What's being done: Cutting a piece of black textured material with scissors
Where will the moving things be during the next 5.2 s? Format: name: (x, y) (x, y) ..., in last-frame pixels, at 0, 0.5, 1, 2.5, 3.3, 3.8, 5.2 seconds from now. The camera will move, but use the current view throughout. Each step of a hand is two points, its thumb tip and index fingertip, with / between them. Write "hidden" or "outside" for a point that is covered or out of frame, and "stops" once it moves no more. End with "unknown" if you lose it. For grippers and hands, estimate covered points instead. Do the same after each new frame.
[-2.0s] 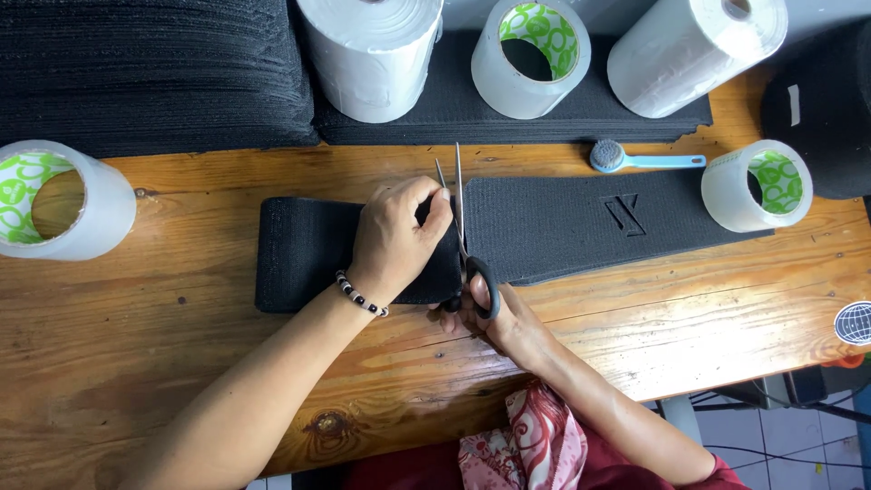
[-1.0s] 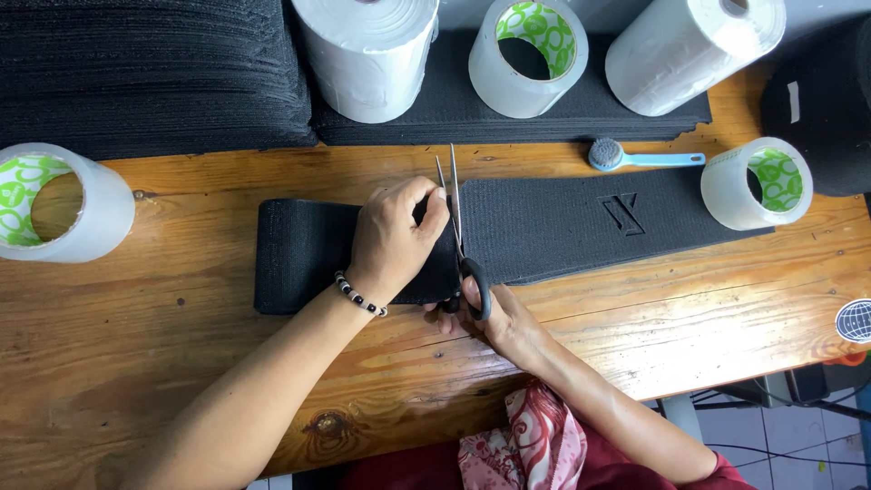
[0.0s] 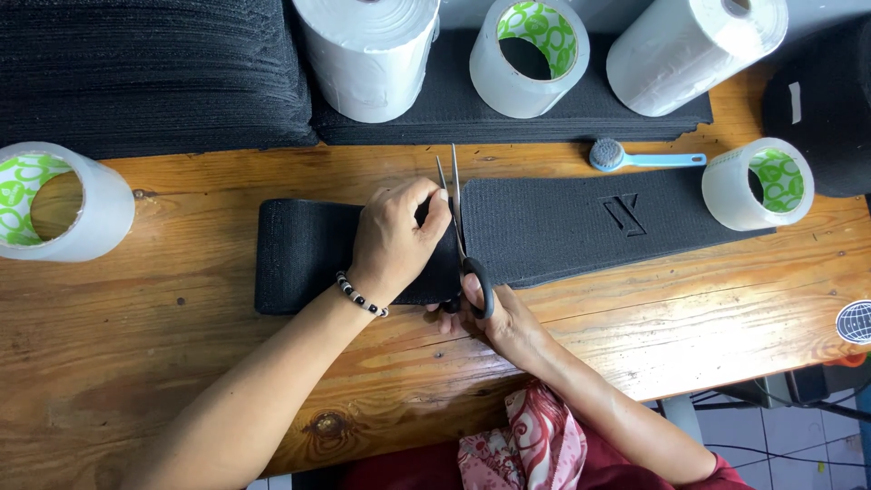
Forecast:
right hand: (462, 268)/(440, 328) (470, 275)/(453, 325) (459, 270)/(461, 327) (471, 276)/(455, 323) (468, 276)/(458, 321) (463, 260)/(465, 322) (449, 271)/(468, 338)

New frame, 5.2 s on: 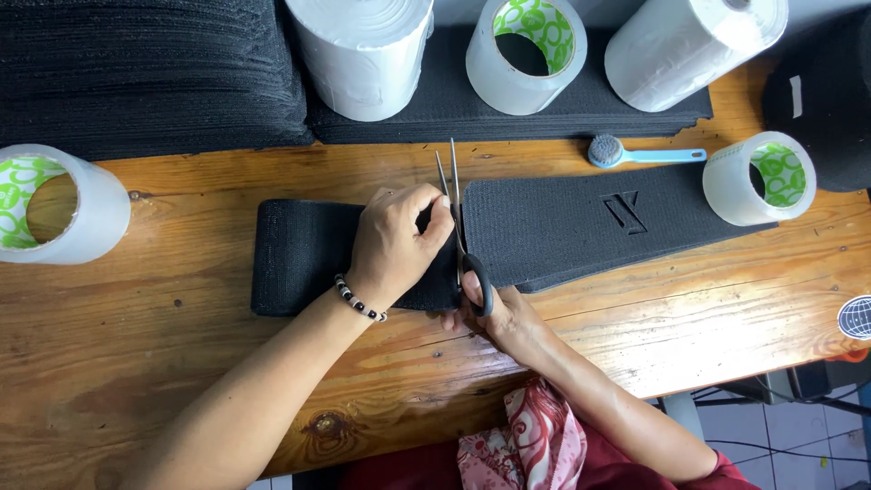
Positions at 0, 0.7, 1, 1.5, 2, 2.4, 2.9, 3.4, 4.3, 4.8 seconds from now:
right hand: (446, 271)/(467, 337) (457, 266)/(471, 331) (455, 266)/(466, 326) (456, 270)/(472, 331) (450, 264)/(464, 330) (448, 275)/(462, 334) (452, 270)/(448, 324) (446, 275)/(446, 324) (448, 272)/(459, 326) (447, 274)/(460, 325)

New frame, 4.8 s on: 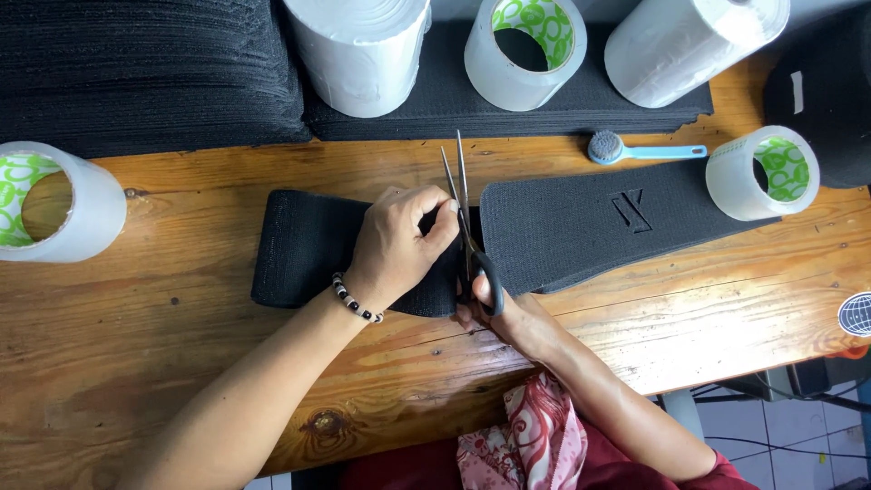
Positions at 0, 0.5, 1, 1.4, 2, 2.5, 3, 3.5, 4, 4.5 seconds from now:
black-handled scissors: (468, 240) (468, 241) (441, 280) (498, 312) (505, 308) (485, 308) (482, 317) (587, 339) (669, 139) (641, 141)
short curled black material piece: (343, 250) (342, 250) (284, 206) (268, 204) (233, 216) (246, 225) (194, 214) (222, 231) stops
long black strip with logo: (608, 218) (608, 218) (608, 218) (608, 218) (608, 218) (608, 218) (608, 218) (608, 218) (623, 199) (619, 205)
left hand: (452, 202)/(447, 222) (451, 201)/(447, 221) (405, 172)/(393, 184) (374, 197)/(354, 196) (298, 208)/(309, 151) (269, 239)/(238, 151) (251, 232)/(271, 155) (520, 218)/(483, 167) (465, 135)/(513, 148) (490, 171)/(511, 184)
right hand: (446, 272)/(459, 323) (448, 277)/(452, 313) (445, 318)/(439, 331) (534, 365)/(521, 350) (527, 338)/(530, 322) (518, 339)/(512, 310) (516, 342)/(515, 316) (606, 373)/(582, 329) (649, 180)/(624, 189) (622, 179)/(600, 190)

